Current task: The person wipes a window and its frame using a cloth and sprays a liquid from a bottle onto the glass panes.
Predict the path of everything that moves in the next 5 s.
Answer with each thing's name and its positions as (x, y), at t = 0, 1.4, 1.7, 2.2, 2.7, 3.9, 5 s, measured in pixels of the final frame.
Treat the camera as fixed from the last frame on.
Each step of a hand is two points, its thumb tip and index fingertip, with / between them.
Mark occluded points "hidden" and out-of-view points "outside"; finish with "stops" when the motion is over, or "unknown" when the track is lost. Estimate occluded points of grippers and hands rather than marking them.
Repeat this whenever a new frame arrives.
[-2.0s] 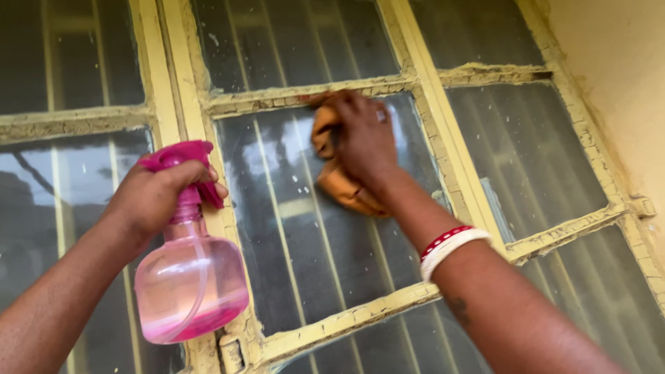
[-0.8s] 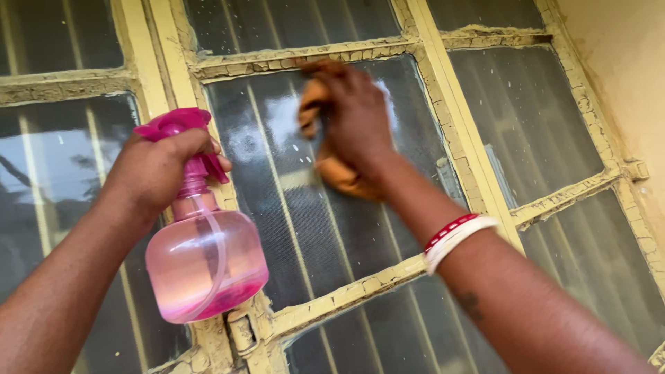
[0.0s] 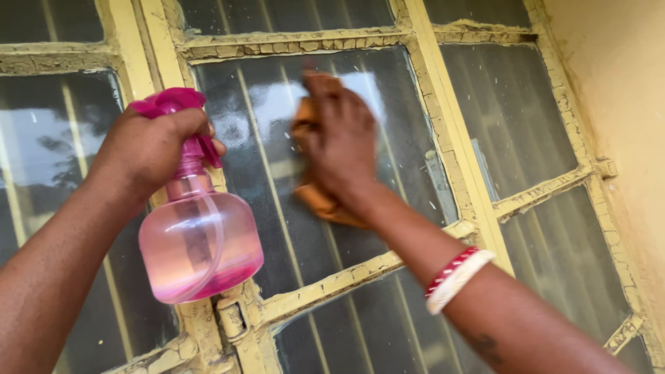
pink spray bottle: (196, 213) (204, 217) (204, 215) (205, 221) (204, 218) (208, 223) (215, 230)
orange cloth: (320, 154) (396, 160) (312, 170) (292, 159) (393, 145) (302, 154) (400, 174)
left hand: (201, 122)/(208, 128) (208, 131)/(210, 135) (206, 128)/(211, 134) (208, 130)/(214, 137) (209, 130)/(211, 135) (213, 133)/(215, 144) (229, 146)/(228, 155)
right hand: (309, 132)/(311, 76) (390, 134)/(389, 102) (298, 156)/(292, 113) (287, 135)/(270, 100) (393, 112)/(390, 78) (295, 129)/(279, 92) (405, 143)/(411, 108)

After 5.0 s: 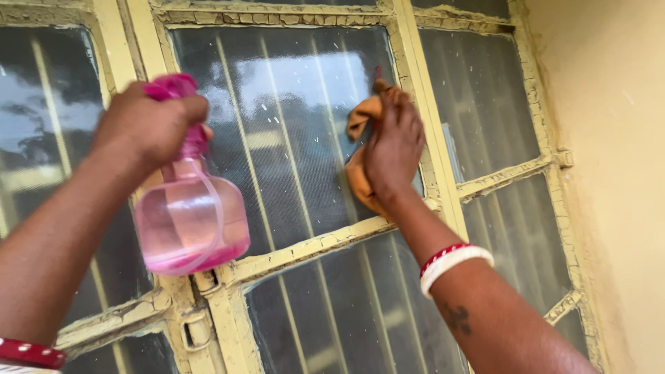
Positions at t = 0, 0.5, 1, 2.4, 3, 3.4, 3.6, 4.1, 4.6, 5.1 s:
pink spray bottle: (189, 192) (249, 215) (261, 248) (253, 248) (222, 235) (214, 238) (211, 239) (203, 220) (274, 196) (296, 202)
orange cloth: (371, 151) (310, 177) (382, 149) (316, 219) (358, 130) (269, 126) (251, 157) (281, 217) (284, 120) (345, 92)
left hand: (203, 112)/(202, 120) (261, 131)/(263, 149) (276, 169)/(277, 188) (260, 162)/(256, 184) (221, 150)/(228, 166) (206, 153)/(214, 163) (198, 149)/(207, 156) (182, 127)/(190, 138) (266, 113)/(271, 128) (290, 130)/(296, 144)
right hand: (376, 121)/(384, 87) (306, 164)/(291, 131) (380, 128)/(379, 96) (315, 221)/(281, 192) (353, 100)/(358, 67) (254, 111)/(248, 69) (227, 151)/(205, 111) (244, 211)/(214, 183) (282, 99)/(271, 59) (351, 63)/(352, 30)

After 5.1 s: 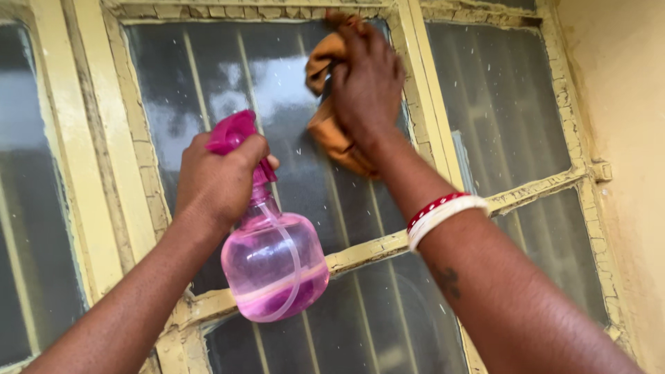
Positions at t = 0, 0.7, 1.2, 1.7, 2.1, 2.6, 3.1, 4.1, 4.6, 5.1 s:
pink spray bottle: (268, 231) (271, 260) (194, 291) (181, 293) (190, 306) (189, 319) (105, 353) outside outside outside
orange cloth: (338, 99) (378, 170) (325, 212) (263, 252) (396, 211) (364, 226) (197, 275) (419, 261) (310, 318) (279, 373)
left hand: (260, 146)/(270, 161) (270, 177)/(277, 192) (192, 195)/(203, 207) (172, 197)/(184, 211) (186, 209)/(198, 219) (192, 219)/(202, 227) (109, 231)/(123, 239) (312, 313)/(318, 322) (276, 334)/(281, 336) (220, 365)/(230, 358)
right hand: (344, 66)/(345, 28) (384, 145)/(397, 106) (324, 188)/(333, 147) (265, 233)/(236, 196) (394, 187)/(390, 148) (363, 200)/(367, 162) (170, 266)/(154, 217) (423, 257)/(414, 220) (285, 328)/(293, 284) outside/(247, 333)

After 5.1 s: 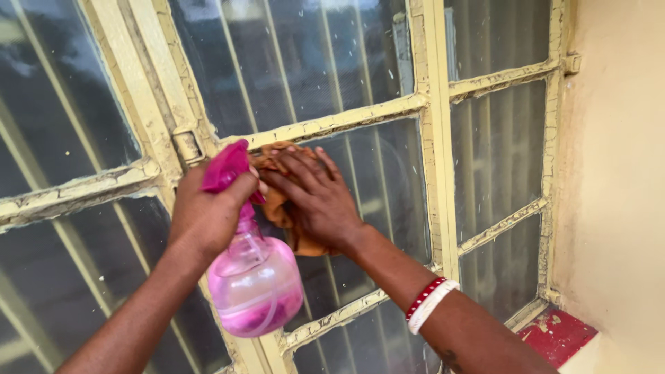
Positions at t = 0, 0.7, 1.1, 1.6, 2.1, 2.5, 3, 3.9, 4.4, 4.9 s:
pink spray bottle: (249, 252) (336, 251) (318, 255) (236, 292) (278, 282) (306, 276) (273, 291) (265, 312) (330, 299) (320, 315)
orange cloth: (291, 199) (404, 164) (378, 176) (267, 214) (365, 177) (397, 170) (328, 203) (315, 221) (396, 205) (377, 234)
left hand: (253, 176)/(258, 178) (342, 191)/(341, 195) (323, 193)/(322, 201) (241, 221)/(243, 220) (289, 221)/(285, 219) (317, 220)/(310, 219) (280, 226)/(277, 223) (275, 248)/(272, 246) (339, 246)/(335, 244) (319, 259)/(319, 258)
right hand: (287, 203)/(266, 170) (412, 157)/(404, 125) (383, 165)/(382, 133) (248, 227)/(237, 192) (374, 164)/(366, 132) (405, 154)/(408, 123) (334, 194)/(334, 161) (320, 214)/(301, 190) (402, 200)/(402, 170) (375, 229)/(383, 198)

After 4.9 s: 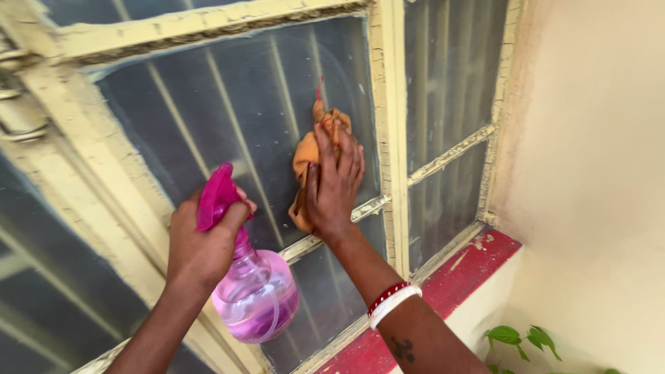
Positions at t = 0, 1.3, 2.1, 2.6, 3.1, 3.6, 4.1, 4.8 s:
pink spray bottle: (247, 265) (283, 277) (260, 303) (198, 330) (248, 310) (254, 313) (225, 341) (253, 325)
orange cloth: (315, 168) (335, 181) (303, 209) (213, 241) (341, 177) (347, 196) (257, 262) (309, 242)
left hand: (242, 201)/(244, 201) (273, 224)/(273, 218) (254, 249)/(256, 244) (184, 271)/(186, 262) (241, 258)/(241, 252) (246, 264)/(247, 257) (212, 287)/(211, 279) (238, 275)/(238, 268)
right hand: (313, 163)/(320, 126) (340, 181)/(340, 145) (308, 204)/(309, 169) (191, 260)/(183, 229) (350, 172)/(351, 132) (355, 189)/(363, 157) (260, 261)/(257, 228) (316, 244)/(305, 210)

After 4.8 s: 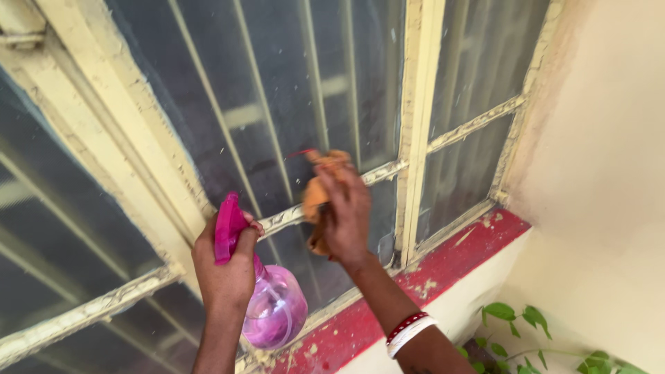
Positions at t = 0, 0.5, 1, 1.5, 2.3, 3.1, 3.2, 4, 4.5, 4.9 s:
pink spray bottle: (262, 278) (294, 260) (240, 296) (273, 291) (364, 302) (362, 303) (361, 304) (323, 292) hidden hidden
orange cloth: (323, 202) (372, 192) (274, 243) (323, 219) (380, 274) (381, 275) (380, 276) (315, 139) outside outside
left hand: (249, 228)/(250, 221) (278, 206)/(278, 196) (230, 240)/(226, 229) (275, 243)/(272, 237) (371, 278)/(361, 257) (368, 305)/(355, 269) (367, 309)/(352, 269) (252, 174)/(254, 123) outside outside
right hand: (330, 205)/(321, 168) (373, 178)/(385, 149) (265, 248)/(254, 219) (331, 225)/(318, 197) (385, 274)/(378, 249) (389, 274)/(379, 247) (389, 271)/(379, 245) (327, 139)/(302, 85) outside unknown

